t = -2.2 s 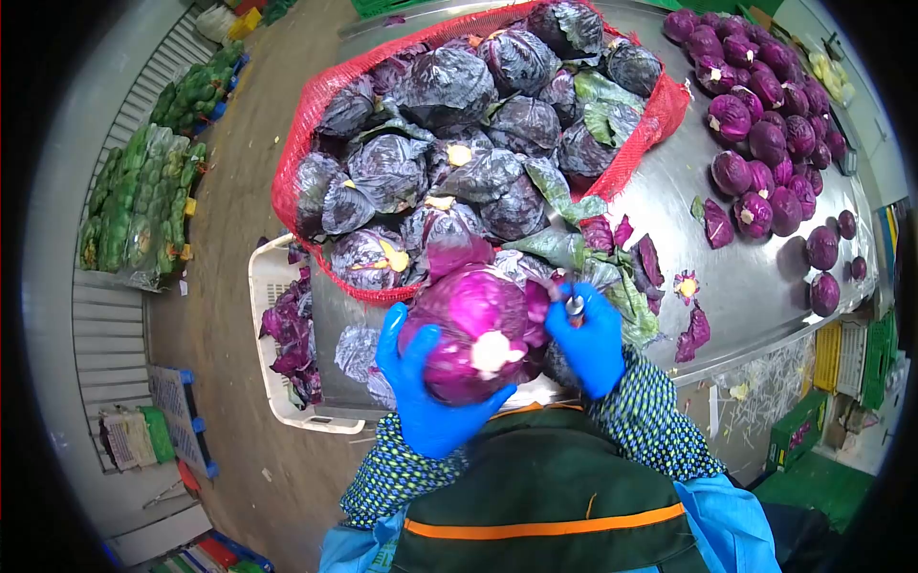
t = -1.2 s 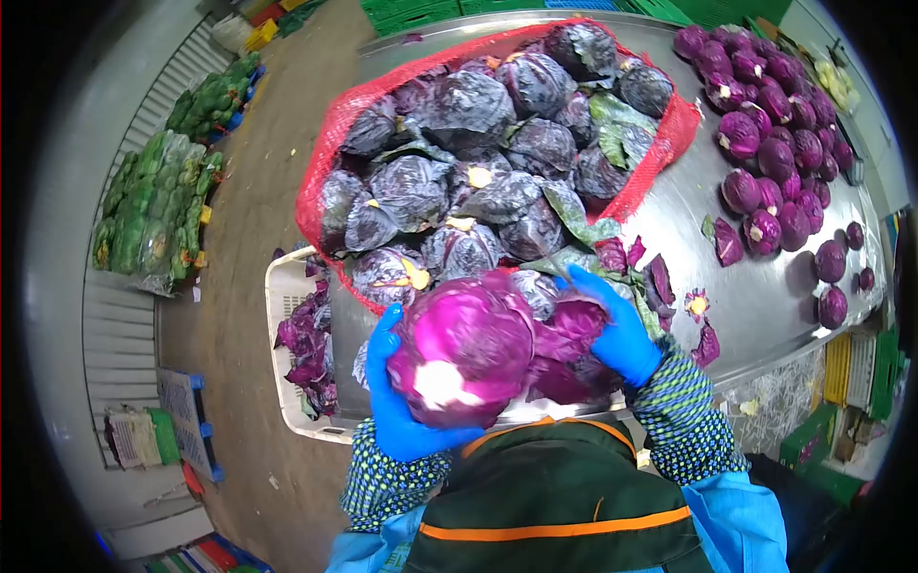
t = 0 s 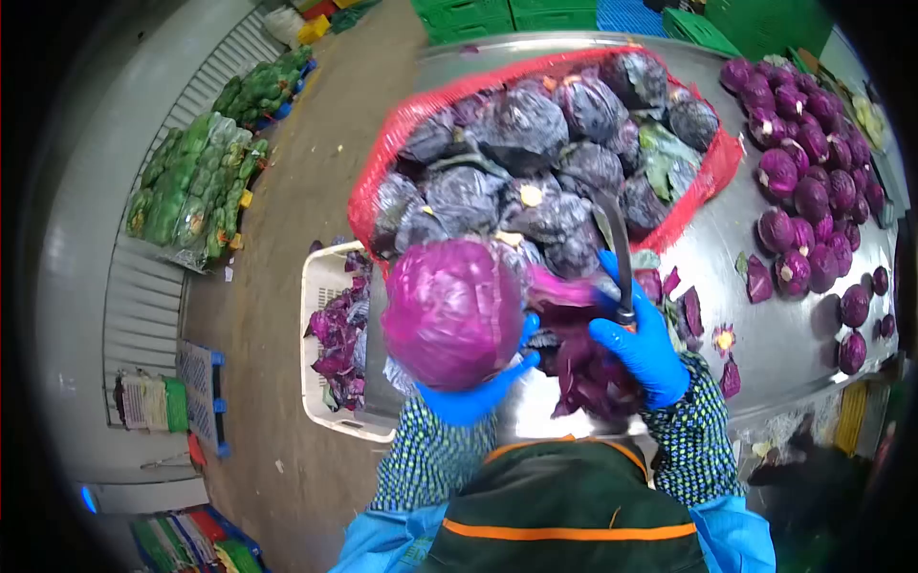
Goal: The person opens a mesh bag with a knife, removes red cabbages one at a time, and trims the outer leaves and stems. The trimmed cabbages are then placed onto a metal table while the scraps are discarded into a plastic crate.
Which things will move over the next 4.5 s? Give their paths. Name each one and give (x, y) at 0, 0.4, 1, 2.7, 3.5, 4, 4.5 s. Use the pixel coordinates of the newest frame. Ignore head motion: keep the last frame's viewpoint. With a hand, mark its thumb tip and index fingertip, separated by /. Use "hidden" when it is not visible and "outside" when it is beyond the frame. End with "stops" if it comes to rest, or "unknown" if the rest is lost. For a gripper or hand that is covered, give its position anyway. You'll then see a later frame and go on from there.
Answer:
curved knife with red handle: (622, 272) (682, 297) (683, 349) (454, 250) (609, 355) (631, 331) (637, 395)
red cabbage: (453, 312) (496, 366) (519, 364) hidden hidden hidden hidden
red cabbage: (446, 283) (446, 283) (446, 283) (446, 283) (427, 284) (499, 346) (567, 370)
pile of purple cabbage leaves: (591, 372) (591, 372) (591, 372) (390, 368) (327, 332) hidden hidden
left hand: (426, 315)/(490, 298) (434, 327)/(475, 298) (542, 357)/(550, 313) (389, 356)/(391, 349) (449, 262)/(427, 257) (479, 375)/(453, 354) (566, 414)/(571, 358)
right hand: (589, 330)/(596, 273) (599, 361)/(598, 323) (668, 362)/(660, 335) (446, 279)/(442, 253) (584, 359)/(586, 345) (595, 334)/(598, 313) (625, 394)/(637, 364)

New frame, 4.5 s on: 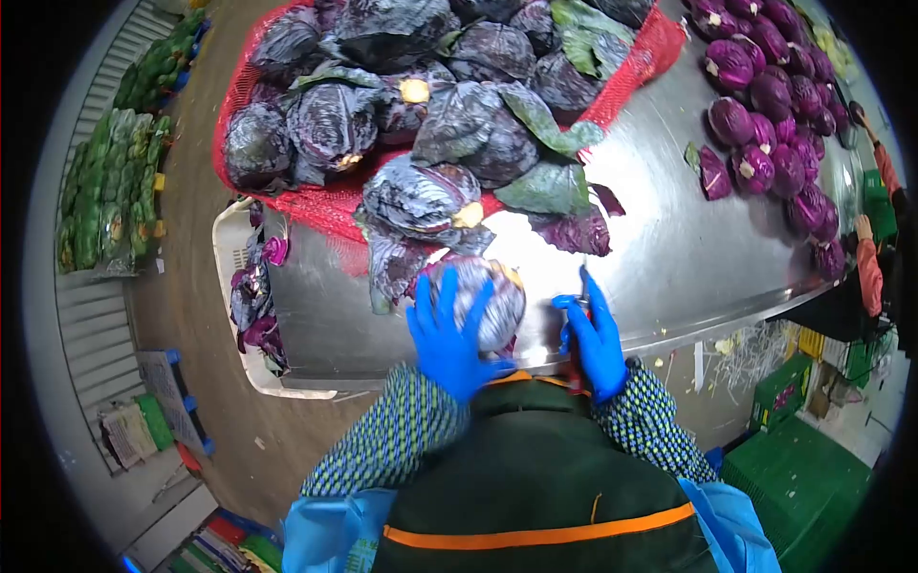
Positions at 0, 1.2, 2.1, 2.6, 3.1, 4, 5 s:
curved knife with red handle: (581, 318) (545, 290) (501, 252) (548, 244) (512, 280) (572, 246) (584, 266)
red cabbage: (476, 304) (477, 281) (485, 286) (496, 310) (477, 299) (516, 297) (506, 272)
grey-purple cabbage leaf: hidden (418, 303) (346, 319) stops
left hand: (496, 350)/(486, 282) (413, 301)/(407, 263) (525, 322)/(471, 253) (497, 373)/(517, 332) (497, 345)/(449, 277) (491, 328)/(477, 297) (521, 319)/(476, 247)
right hand: (564, 318)/(576, 279) (523, 330)/(540, 286) (527, 278)/(519, 249) (533, 232)/(534, 226) (525, 323)/(525, 285) (544, 277)/(554, 247) (575, 287)/(578, 258)

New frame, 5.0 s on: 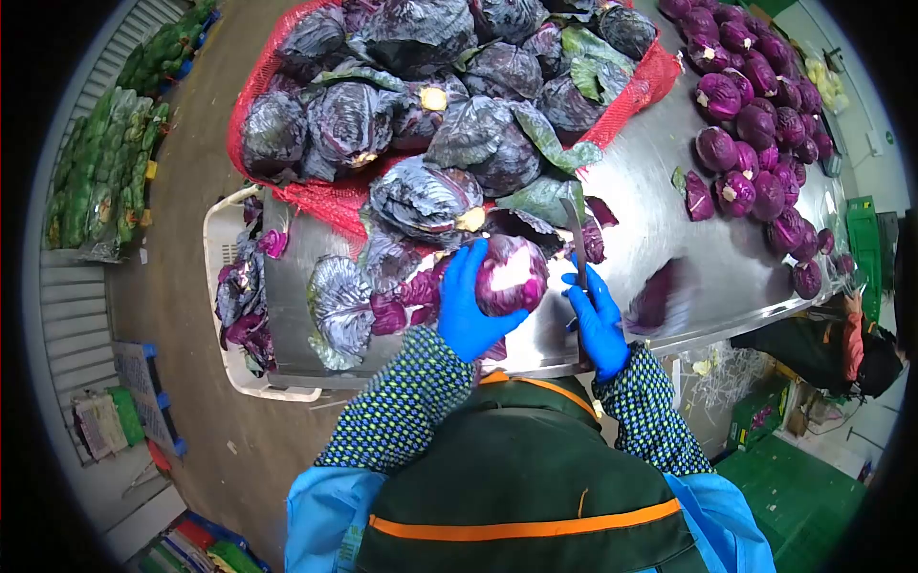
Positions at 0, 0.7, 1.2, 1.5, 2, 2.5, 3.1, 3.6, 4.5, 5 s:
curved knife with red handle: (579, 272) (525, 265) (568, 269) (580, 266) (590, 254) (555, 282) (535, 279) (525, 279) (554, 244) (590, 269)
red cabbage: (506, 275) (508, 303) (511, 312) (501, 289) (478, 306) (499, 303) (503, 302) (509, 301) (518, 330) (504, 302)
left hand: (519, 319)/(482, 248) (519, 332)/(485, 268) (520, 382)/(493, 307) (512, 349)/(476, 285) (410, 297)/(452, 253) (514, 340)/(463, 273) (524, 344)/(486, 267) (529, 332)/(488, 265) (520, 364)/(506, 295) (519, 362)/(513, 317)
right hand: (571, 290)/(573, 264) (545, 298)/(540, 269) (554, 281)/(545, 280) (564, 290)/(565, 276) (579, 256)/(566, 232) (540, 320)/(554, 297) (537, 320)/(551, 289) (563, 315)/(548, 284) (546, 261)/(551, 262) (561, 319)/(545, 276)

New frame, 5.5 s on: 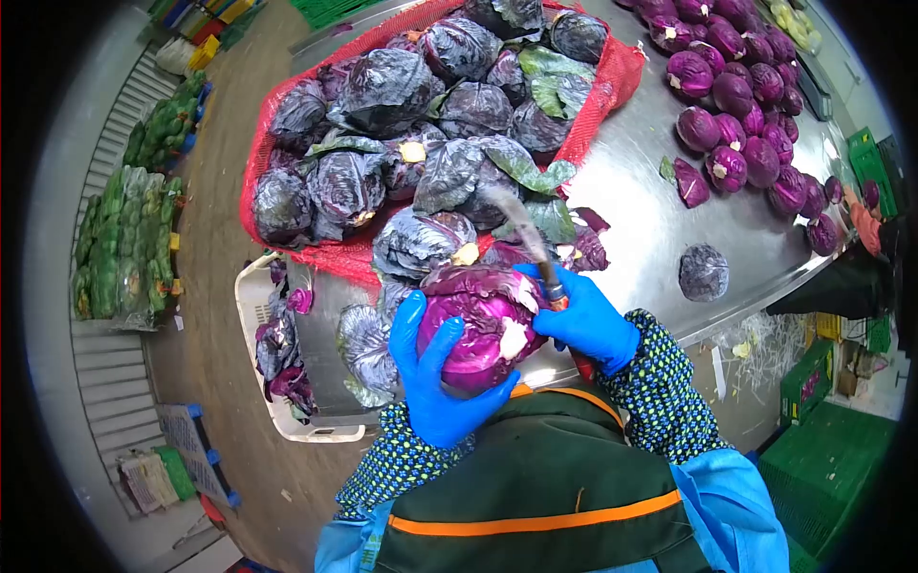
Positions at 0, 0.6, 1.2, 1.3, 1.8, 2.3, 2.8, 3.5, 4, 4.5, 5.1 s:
curved knife with red handle: (544, 269) (575, 244) (715, 320) (742, 313) (502, 302) (530, 274) (562, 274) (508, 311) (522, 305) (527, 325) (570, 288)
red cabbage: (476, 327) (379, 329) (737, 250) (764, 245) hidden hidden hidden hidden hidden hidden hidden
red cabbage: (425, 244) (425, 244) (425, 244) (425, 244) (425, 244) (437, 234) (470, 295) (469, 310) (462, 302) (478, 328) (486, 335)
grey-purple cabbage leaf: hidden hidden hidden hidden hidden hidden hidden hidden hidden (368, 283) (373, 302)
left hand: (505, 376)/(457, 317) (411, 353)/(428, 306) (575, 345)/(582, 295) (545, 334)/(534, 291) (300, 372)/(292, 344) (433, 275)/(429, 206) (481, 346)/(466, 283) (488, 338)/(437, 285) (468, 316)/(438, 266) (401, 332)/(374, 281) (506, 364)/(453, 310)
right hand: (526, 326)/(516, 284) (573, 275)/(565, 245) (744, 278)/(727, 258) (770, 277)/(763, 267) (482, 312)/(488, 280) (499, 251)/(506, 248) (539, 289)/(544, 275) (522, 334)/(523, 311) (525, 314)/(533, 304) (501, 343)/(517, 298) (556, 294)/(559, 256)

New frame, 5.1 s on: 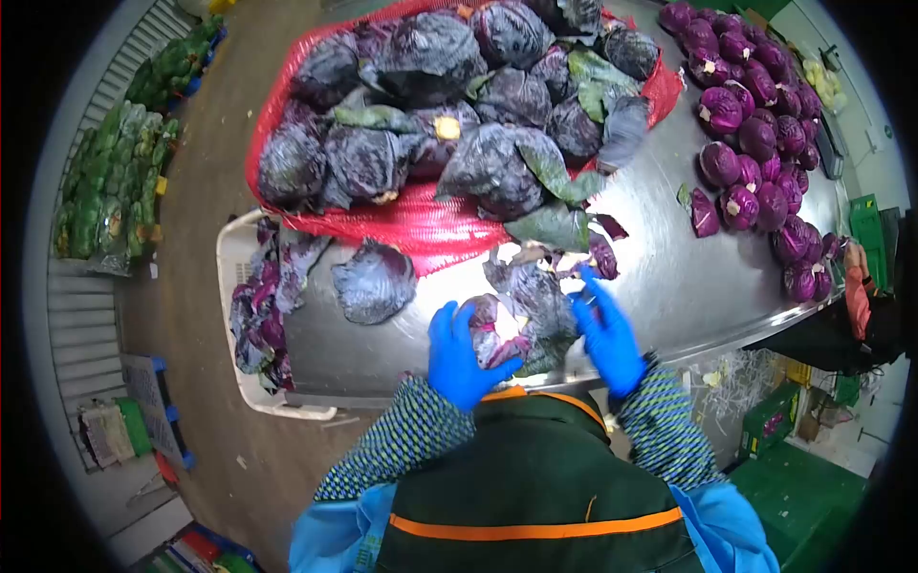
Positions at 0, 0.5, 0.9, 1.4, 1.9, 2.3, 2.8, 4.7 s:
curved knife with red handle: (591, 298) (563, 288) (590, 194) (529, 333) (544, 295) (551, 269) (540, 217) (580, 303)
red cabbage: (492, 331) (507, 340) (494, 354) (519, 345) (512, 338) (513, 319) (491, 346) (504, 345)
cupped purple cabbage leaf: hidden (544, 315) (500, 183) (592, 173) stops
left hand: (512, 364)/(466, 302) (526, 377)/(483, 311) (506, 373)/(500, 319) (542, 378)/(500, 309) (526, 373)/(491, 304) (530, 359)/(490, 296) (488, 393)/(503, 347) (423, 335)/(478, 317)
right hand: (577, 301)/(585, 264) (562, 311)/(562, 294) (563, 243)/(570, 215) (558, 380)/(553, 345) (539, 323)/(545, 299) (538, 278)/(546, 272) (524, 235)/(531, 212) (562, 382)/(538, 288)

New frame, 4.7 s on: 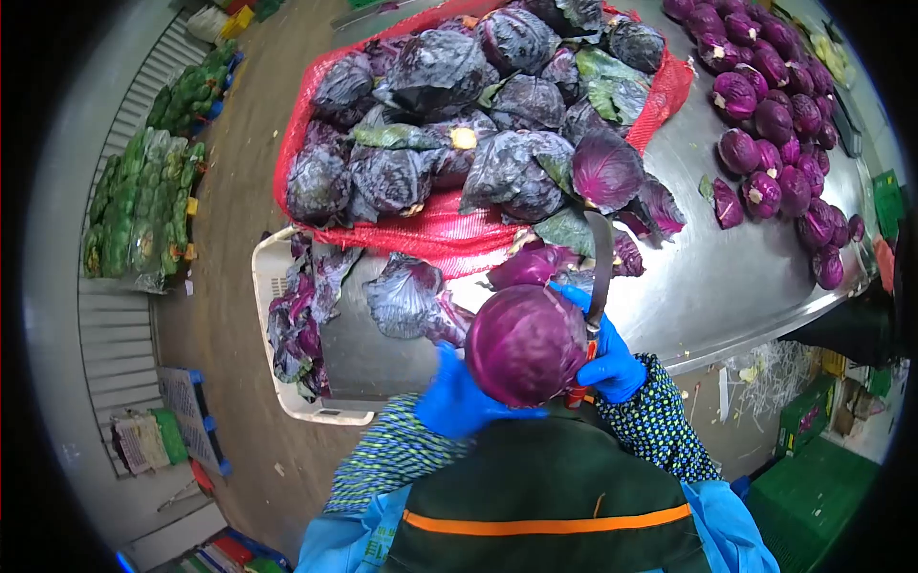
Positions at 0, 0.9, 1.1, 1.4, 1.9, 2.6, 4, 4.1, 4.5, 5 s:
curved knife with red handle: (597, 301) (643, 323) (710, 343) (685, 212) (560, 205) (535, 291) (496, 319) (515, 313) (581, 303) (571, 281)
red cabbage: (525, 345) (618, 290) (739, 276) (801, 237) stops
red cabbage: (518, 175) (518, 175) (518, 175) (538, 181) (486, 247) (501, 293) (460, 349) (481, 339) (529, 322) (536, 307)
left hand: (446, 337)/(501, 319) (581, 377)/(555, 281) (549, 217)/(519, 159) (547, 206)/(529, 157) (463, 292)/(412, 238) (517, 328)/(471, 256) (447, 362)/(410, 328) (467, 368)/(426, 326) (541, 353)/(510, 289) (550, 330)/(517, 281)
right hand: (580, 379)/(557, 288) (628, 302)/(625, 261) (745, 312)/(730, 286) (656, 214)/(650, 197) (532, 240)/(519, 213) (547, 338)/(551, 299) (499, 349)/(501, 318) (512, 329)/(514, 305) (588, 329)/(587, 294) (589, 308)/(586, 283)

